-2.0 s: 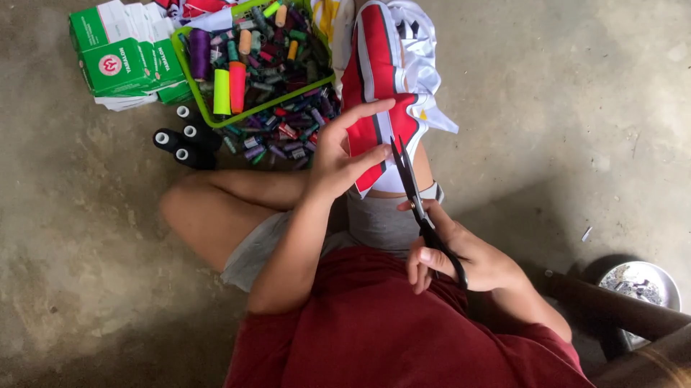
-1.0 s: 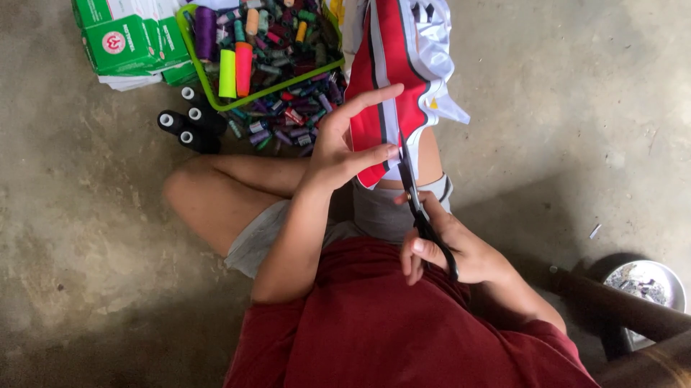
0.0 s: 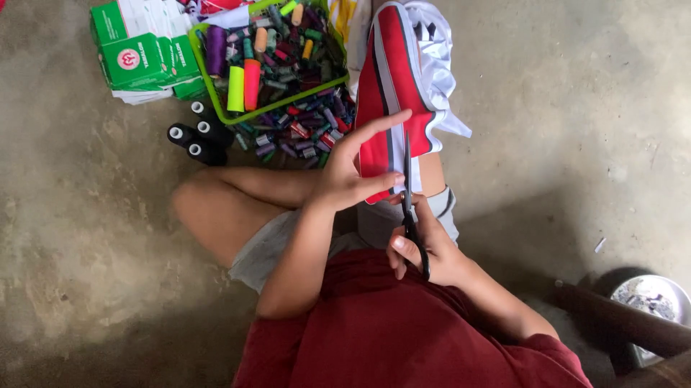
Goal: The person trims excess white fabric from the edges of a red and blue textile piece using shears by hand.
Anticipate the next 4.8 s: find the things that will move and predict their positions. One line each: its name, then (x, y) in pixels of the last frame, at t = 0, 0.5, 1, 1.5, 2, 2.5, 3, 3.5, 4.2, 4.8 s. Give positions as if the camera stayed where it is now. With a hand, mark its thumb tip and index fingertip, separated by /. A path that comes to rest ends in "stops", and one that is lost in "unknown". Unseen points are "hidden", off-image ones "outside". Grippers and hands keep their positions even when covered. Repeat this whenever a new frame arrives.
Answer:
black tailor's shears: (409, 205) (407, 202) (408, 200) (406, 199) (406, 197) (418, 232) (455, 133) (476, 151) (488, 143) (554, 67)
red striped fabric piece with white edges: (392, 101) (391, 99) (393, 97) (392, 98) (391, 95) (393, 99) (398, 109) stops
left hand: (406, 181)/(408, 115) (405, 178)/(406, 108) (407, 178)/(409, 106) (404, 179)/(408, 108) (404, 177)/(406, 103) (393, 163)/(389, 79) (402, 184)/(405, 109) (404, 185)/(415, 158) (403, 175)/(414, 160) (407, 169)/(416, 159)
right hand: (395, 241)/(390, 208) (392, 237)/(389, 205) (392, 236)/(389, 207) (388, 236)/(387, 207) (387, 234)/(387, 205) (385, 238)/(410, 203) (425, 166)/(442, 129) (447, 193)/(461, 153) (464, 181)/(481, 147) (541, 105)/(521, 57)

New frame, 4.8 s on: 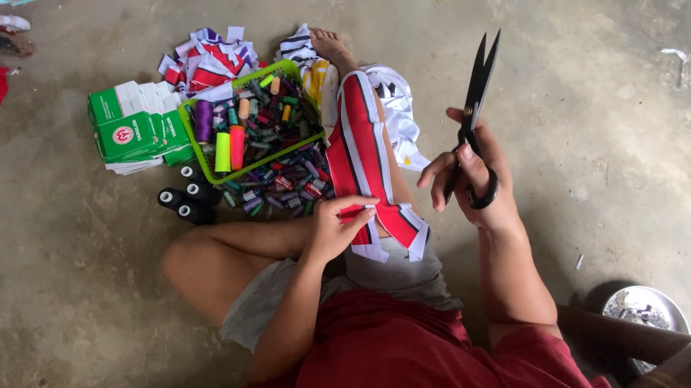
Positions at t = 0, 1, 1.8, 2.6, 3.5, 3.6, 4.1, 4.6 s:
black tailor's shears: (471, 119) (458, 127) (400, 232) (389, 228) stops
red striped fabric piece with white edges: (365, 162) (370, 162) (362, 148) (364, 160) (367, 165) stops
left hand: (376, 209)/(383, 200) (383, 206)/(386, 189) (378, 173)/(377, 138) (379, 208)/(376, 149) (383, 212)/(374, 153) stops
right hand: (465, 147)/(448, 112) (458, 163)/(434, 121) (400, 272)/(381, 231) (387, 268)/(372, 225) (380, 272)/(374, 227) (379, 272)/(373, 230) stops

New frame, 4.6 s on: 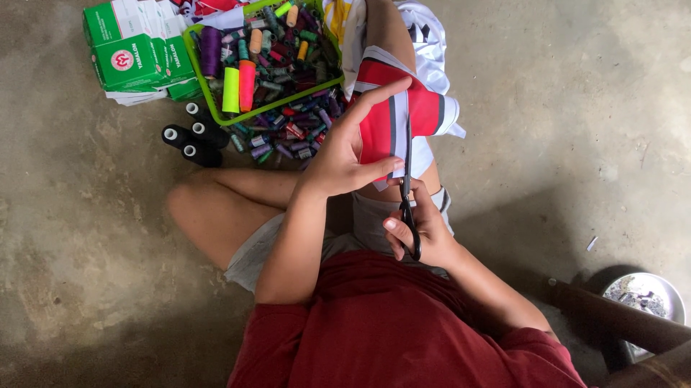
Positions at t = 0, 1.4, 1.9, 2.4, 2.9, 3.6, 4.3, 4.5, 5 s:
black tailor's shears: (407, 185) (502, 257) outside (461, 148) (501, 230) (660, 14) (495, 138) (534, 159) (461, 155)
red striped fabric piece with white edges: (397, 105) (411, 274) outside (394, 119) (409, 209) (453, 47) (390, 118) (393, 120) (391, 124)
left hand: (406, 164)/(407, 86) (386, 328)/(428, 309) outside (391, 177)/(398, 141) (400, 299)/(435, 245) (443, 95)/outside (388, 162)/(400, 142) (388, 160)/(401, 134) (379, 158)/(387, 135)
right hand: (389, 223)/(388, 185) (481, 324)/(476, 266) outside (428, 182)/(445, 146) (487, 296)/(480, 248) (568, 88)/(617, 10) (469, 176)/(490, 138) (514, 211)/(524, 142) (476, 201)/(455, 151)

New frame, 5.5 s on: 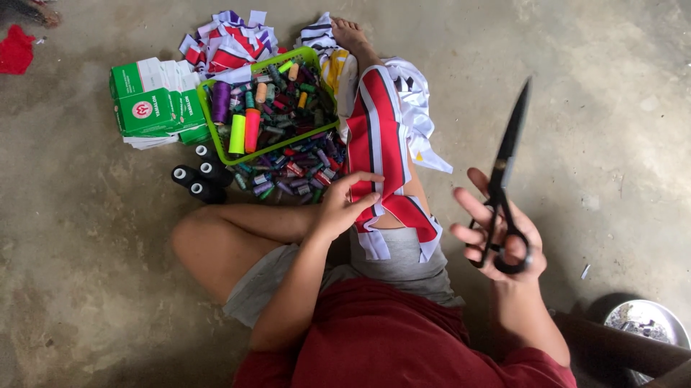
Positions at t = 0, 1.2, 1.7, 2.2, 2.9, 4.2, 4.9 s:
black tailor's shears: (501, 177) (468, 194) (428, 205) (412, 224) (411, 238) (394, 229) (394, 228)
left hand: (379, 198)/(386, 178) (390, 211)/(398, 202) (387, 182)/(388, 156) (385, 174)/(382, 134) (391, 193)/(389, 139) (388, 211)/(384, 150) (390, 216)/(384, 150)
right hand: (515, 248)/(476, 173) (433, 244)/(440, 201) (442, 264)/(406, 220) (440, 293)/(403, 239) (442, 297)/(401, 246) (393, 284)/(383, 231) (391, 277)/(383, 230)

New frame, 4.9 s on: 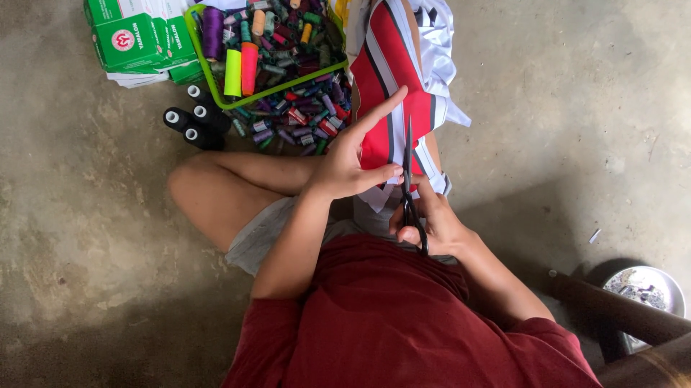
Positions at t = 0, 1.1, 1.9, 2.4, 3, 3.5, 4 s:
black tailor's shears: (408, 185) (404, 184) (401, 183) (402, 183) (513, 140) (473, 169) (582, 9)
red striped fabric piece with white edges: (394, 97) (390, 96) (387, 99) (388, 101) (385, 114) (423, 207) (448, 9)
left hand: (406, 172)/(406, 94) (402, 173)/(400, 93) (400, 175)/(397, 95) (401, 176)/(400, 97) (385, 136)/(391, 94) (392, 190)/(411, 171) (419, 13)/outside
right hand: (401, 238)/(395, 187) (388, 232)/(391, 188) (385, 231)/(388, 189) (386, 227)/(390, 190) (482, 197)/(489, 148) (450, 242)/(455, 191) outside

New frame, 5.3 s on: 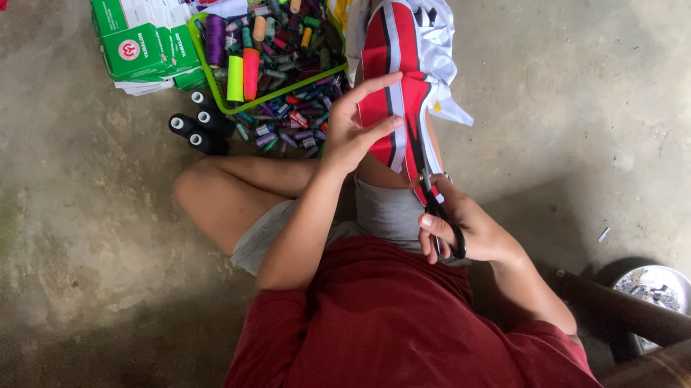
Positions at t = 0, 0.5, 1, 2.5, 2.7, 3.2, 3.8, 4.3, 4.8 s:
black tailor's shears: (425, 183) (413, 176) (409, 182) (410, 185) stops
red striped fabric piece with white edges: (395, 91) (396, 90) (397, 94) (397, 101) stops
left hand: (405, 117)/(400, 72) (406, 143)/(404, 83) (406, 158)/(403, 87) (406, 169)/(403, 98) (407, 171)/(403, 100) (407, 172)/(403, 99) (410, 183)/(409, 106) (410, 182)/(405, 103) (408, 183)/(405, 101)
right hand: (417, 221)/(410, 192) (404, 219)/(396, 186) (392, 226)/(394, 185) (394, 222)/(395, 193) (394, 221)/(395, 193) (392, 223)/(394, 193) (394, 227)/(399, 194) (393, 221)/(398, 191) (392, 219)/(396, 189)

